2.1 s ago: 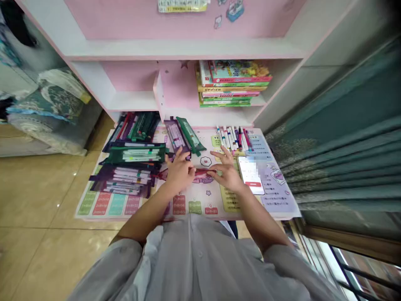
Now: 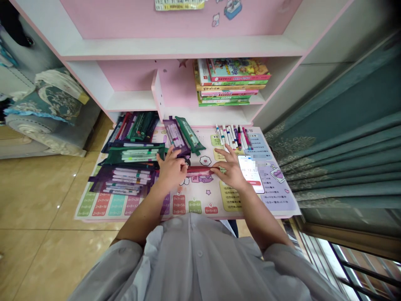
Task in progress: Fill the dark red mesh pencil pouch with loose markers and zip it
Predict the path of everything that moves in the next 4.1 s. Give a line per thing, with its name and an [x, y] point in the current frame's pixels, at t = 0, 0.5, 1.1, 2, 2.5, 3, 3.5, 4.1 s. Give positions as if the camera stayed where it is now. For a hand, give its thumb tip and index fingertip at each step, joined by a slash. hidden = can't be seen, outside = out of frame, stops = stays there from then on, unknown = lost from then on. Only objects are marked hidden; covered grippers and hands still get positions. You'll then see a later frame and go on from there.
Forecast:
left hand: [184, 166]/[185, 170] [184, 166]/[185, 170] [182, 165]/[183, 169] [179, 164]/[180, 168] [178, 163]/[178, 168] [176, 162]/[176, 166] [174, 160]/[174, 165] [170, 159]/[171, 163]
right hand: [212, 168]/[213, 170] [212, 167]/[213, 170] [215, 166]/[216, 168] [218, 164]/[219, 167] [219, 164]/[220, 166] [220, 163]/[221, 165] [221, 162]/[223, 165] [224, 162]/[224, 165]

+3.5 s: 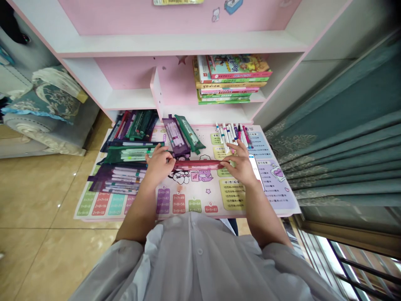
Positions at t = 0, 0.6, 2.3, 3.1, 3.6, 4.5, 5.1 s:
dark red mesh pouch full of markers: [197, 165] [197, 164] [139, 149] [135, 148] [139, 145] [139, 147] [143, 144]
dark red mesh pencil pouch: hidden hidden hidden hidden hidden [164, 137] [188, 152]
left hand: [173, 159]/[173, 164] [169, 158]/[170, 162] [111, 142]/[110, 151] [110, 146]/[111, 151] [113, 145]/[114, 151] [114, 144]/[115, 150] [120, 139]/[120, 141]
right hand: [221, 161]/[223, 164] [224, 161]/[224, 163] [151, 134]/[156, 136] unknown

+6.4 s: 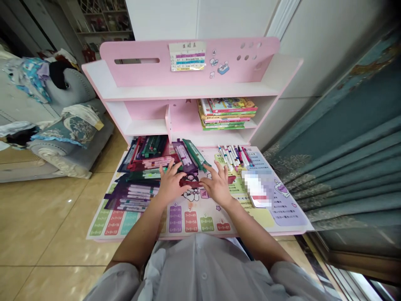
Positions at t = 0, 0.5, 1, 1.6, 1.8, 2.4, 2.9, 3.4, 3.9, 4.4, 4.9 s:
dark red mesh pencil pouch: [202, 182] [201, 183] [206, 182] [211, 182] [211, 182] [211, 183] [203, 184] stops
left hand: [189, 185]/[187, 179] [184, 182]/[183, 182] [186, 184]/[184, 185] [186, 186]/[183, 186] [186, 187]/[184, 187] [187, 189]/[184, 189] [184, 187]/[183, 188] [183, 186]/[181, 187] [182, 187]/[180, 188] stops
right hand: [200, 181]/[202, 182] [200, 182]/[201, 182] [183, 184]/[185, 184] [186, 181]/[185, 183] [188, 181]/[186, 182] [191, 183]/[191, 185] [195, 180]/[196, 183] [198, 179]/[199, 182] [200, 180]/[201, 183] [201, 180]/[203, 184] [204, 179]/[205, 183]

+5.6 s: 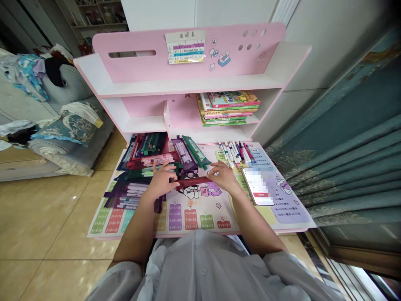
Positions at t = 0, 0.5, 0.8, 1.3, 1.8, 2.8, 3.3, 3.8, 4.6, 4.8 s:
dark red mesh pencil pouch: [202, 180] [202, 179] [202, 178] [201, 177] [201, 176] [201, 177] [207, 180] [202, 193] [199, 197] [200, 197]
left hand: [178, 184]/[175, 186] [177, 183]/[174, 185] [177, 183]/[174, 185] [177, 183]/[173, 185] [176, 183]/[172, 185] [177, 185]/[173, 187] [190, 193]/[185, 197] [204, 196]/[194, 196] [194, 184]/[193, 192] [194, 185]/[193, 192]
right hand: [207, 175]/[208, 178] [212, 173]/[212, 177] [213, 173]/[214, 176] [217, 172]/[217, 174] [222, 169]/[222, 173] [225, 166]/[226, 170] [216, 173]/[217, 181] [208, 182]/[209, 189] [205, 168]/[208, 172] [220, 154]/[221, 155]

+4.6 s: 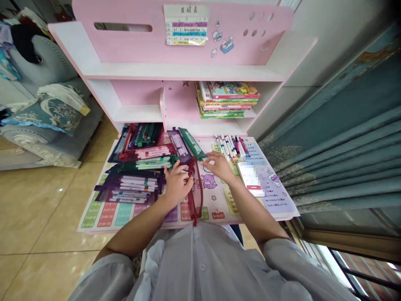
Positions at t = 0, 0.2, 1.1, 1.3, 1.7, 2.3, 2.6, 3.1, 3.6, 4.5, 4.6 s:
white marker with teal cap: [219, 145] [219, 145] [212, 145] [202, 163] [194, 179] [193, 184] stops
white marker with pink cap: hidden hidden [225, 145] [225, 145] [225, 145] [225, 145] [225, 145] [225, 145] [225, 144] [200, 179] [199, 179]
right hand: [202, 161]/[204, 165] [216, 147]/[217, 148] [213, 153]/[212, 157] [205, 169]/[206, 174] [198, 188]/[199, 192] [193, 188]/[195, 185] [204, 165]/[204, 166] [224, 152]/[228, 152] [224, 151]/[224, 152] [203, 191]/[206, 197] [203, 191]/[206, 197]

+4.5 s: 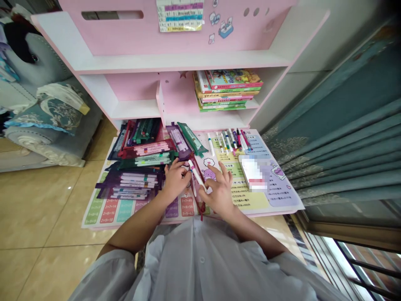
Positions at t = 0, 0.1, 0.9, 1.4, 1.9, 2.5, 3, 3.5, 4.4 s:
white marker with green cap: [211, 144] [211, 144] [211, 144] [211, 144] [211, 144] [212, 143] [200, 155] [199, 170] [194, 173]
right hand: [203, 186]/[206, 192] [203, 186]/[206, 192] [195, 184]/[198, 187] [208, 150]/[208, 154] [211, 147]/[213, 149] [212, 151]/[214, 152] [202, 170]/[205, 174] [200, 180]/[201, 181] [192, 179]/[194, 177]

